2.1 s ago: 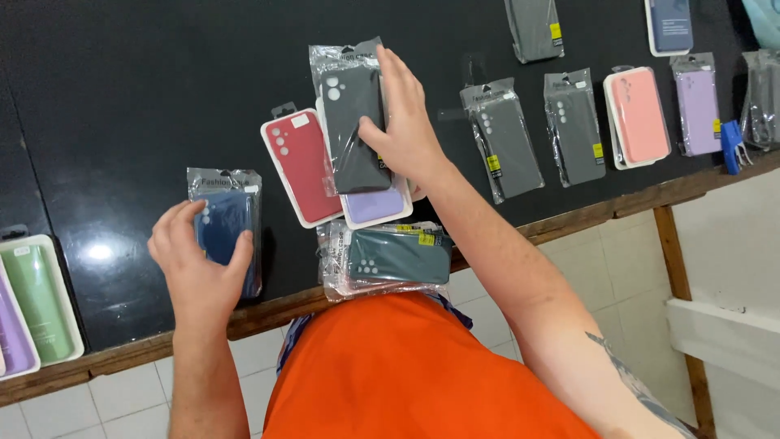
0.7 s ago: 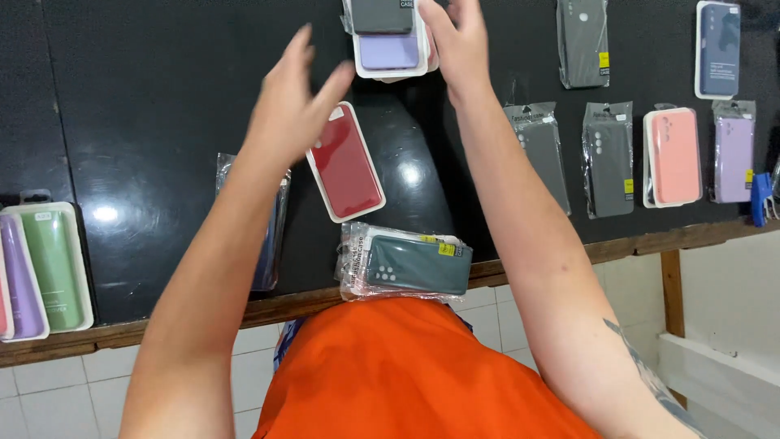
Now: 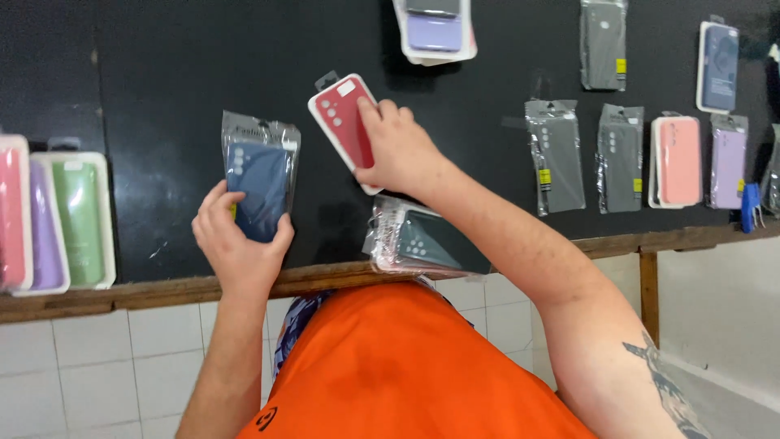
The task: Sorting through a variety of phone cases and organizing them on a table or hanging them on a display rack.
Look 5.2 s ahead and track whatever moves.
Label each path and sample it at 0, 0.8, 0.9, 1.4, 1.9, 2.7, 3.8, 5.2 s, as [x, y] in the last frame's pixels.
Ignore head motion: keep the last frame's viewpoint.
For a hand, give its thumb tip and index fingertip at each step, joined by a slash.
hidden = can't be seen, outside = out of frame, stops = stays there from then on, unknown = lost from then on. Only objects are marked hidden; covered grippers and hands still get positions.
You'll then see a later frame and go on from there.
blue case in plastic bag: [260, 180] [240, 179] [240, 178] [257, 149] [308, 120] [320, 126] [303, 126] hidden
red case in white package: [350, 128] [327, 125] [327, 125] [331, 118] [336, 121] [343, 125] stops
dark gray case in plastic bag: [557, 159] [557, 159] [557, 159] [557, 159] [557, 159] [542, 153] [375, 198] [304, 126]
left hand: [282, 216]/[241, 194] [284, 212]/[239, 193] [285, 212]/[241, 193] [298, 191]/[261, 162] [334, 175]/[291, 126] [327, 195]/[309, 166] [356, 209]/[357, 215] [486, 230]/[490, 205]
right hand: [362, 174]/[365, 100] [347, 166]/[354, 96] [348, 166]/[354, 95] [306, 195]/[311, 128] [342, 159]/[350, 118] [528, 193]/[579, 159] [399, 242]/[425, 198] [591, 201]/[642, 187]

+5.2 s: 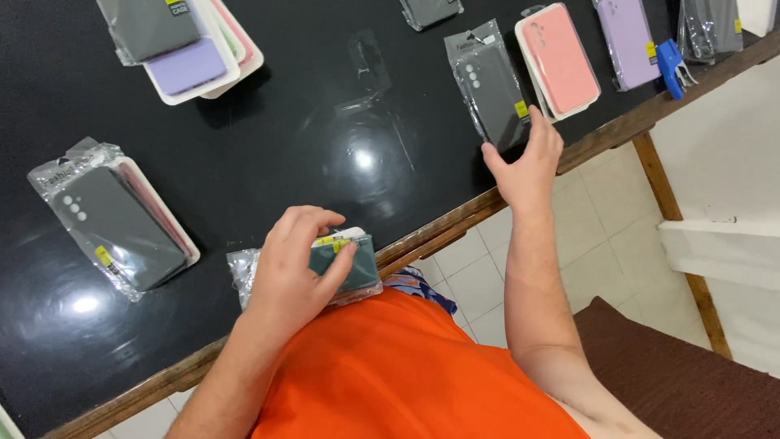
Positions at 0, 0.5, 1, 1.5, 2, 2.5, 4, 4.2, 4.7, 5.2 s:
dark gray case in plastic bag: [490, 91] [468, 93] [477, 92] stops
stack of cases with dark teal top: [323, 268] [324, 271] [326, 267] [328, 258] [304, 257] stops
purple case in white package: outside outside outside outside outside outside [9, 369] [22, 360] [106, 338] [163, 245]
light green case in white package: outside outside outside outside outside outside [43, 355] [56, 345] [187, 310] [402, 138]
left hand: [349, 247]/[342, 220] [311, 249]/[297, 224] [297, 322]/[240, 266] [305, 308]/[261, 261] [230, 351]/[178, 323] outside outside outside [112, 379]/[110, 353] [176, 281]/[167, 266]
right hand: [488, 144]/[533, 108] [465, 155]/[509, 107] [375, 306]/[358, 215] [352, 294]/[314, 226] [311, 312]/[259, 190] [74, 425]/[46, 348] [44, 389]/[51, 321] [59, 380]/[66, 315] [178, 353]/[193, 285] [403, 142]/[421, 106]

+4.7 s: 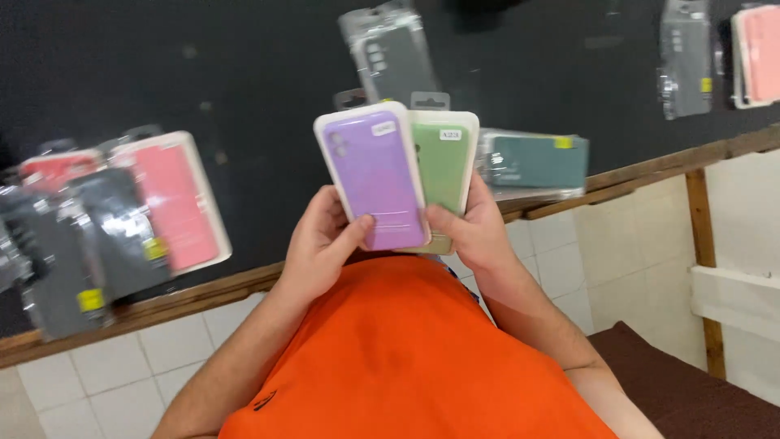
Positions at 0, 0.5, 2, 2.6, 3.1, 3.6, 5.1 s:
purple case in white package: [373, 178] [453, 103] hidden outside stops
light green case in white package: [444, 173] [607, 85] [603, 96] stops
pink case in white package: [173, 204] [173, 204] [173, 204] [173, 204] [230, 183] [293, 107] [277, 197]
left hand: [368, 218]/[363, 196] [465, 137]/[453, 124] [444, 190]/[421, 161] [289, 243]/[272, 224] [223, 269]/[211, 246] [241, 259]/[232, 235] [263, 202]/[256, 164]
right hand: [418, 213]/[437, 157] [614, 87]/[637, 59] unknown

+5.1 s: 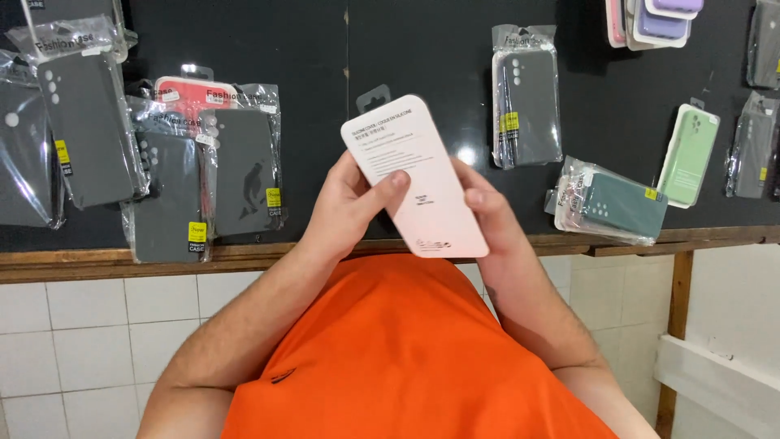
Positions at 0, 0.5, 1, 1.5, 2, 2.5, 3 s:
pink case in white package: [414, 177] [490, 219] [715, 326] [770, 284] outside outside outside
left hand: [402, 178]/[392, 140] [492, 219]/[477, 190] [709, 345]/[698, 314] [756, 278]/[756, 267] outside outside outside
right hand: [457, 192]/[423, 155] [523, 220]/[526, 216] [720, 336]/[716, 333] outside outside outside outside

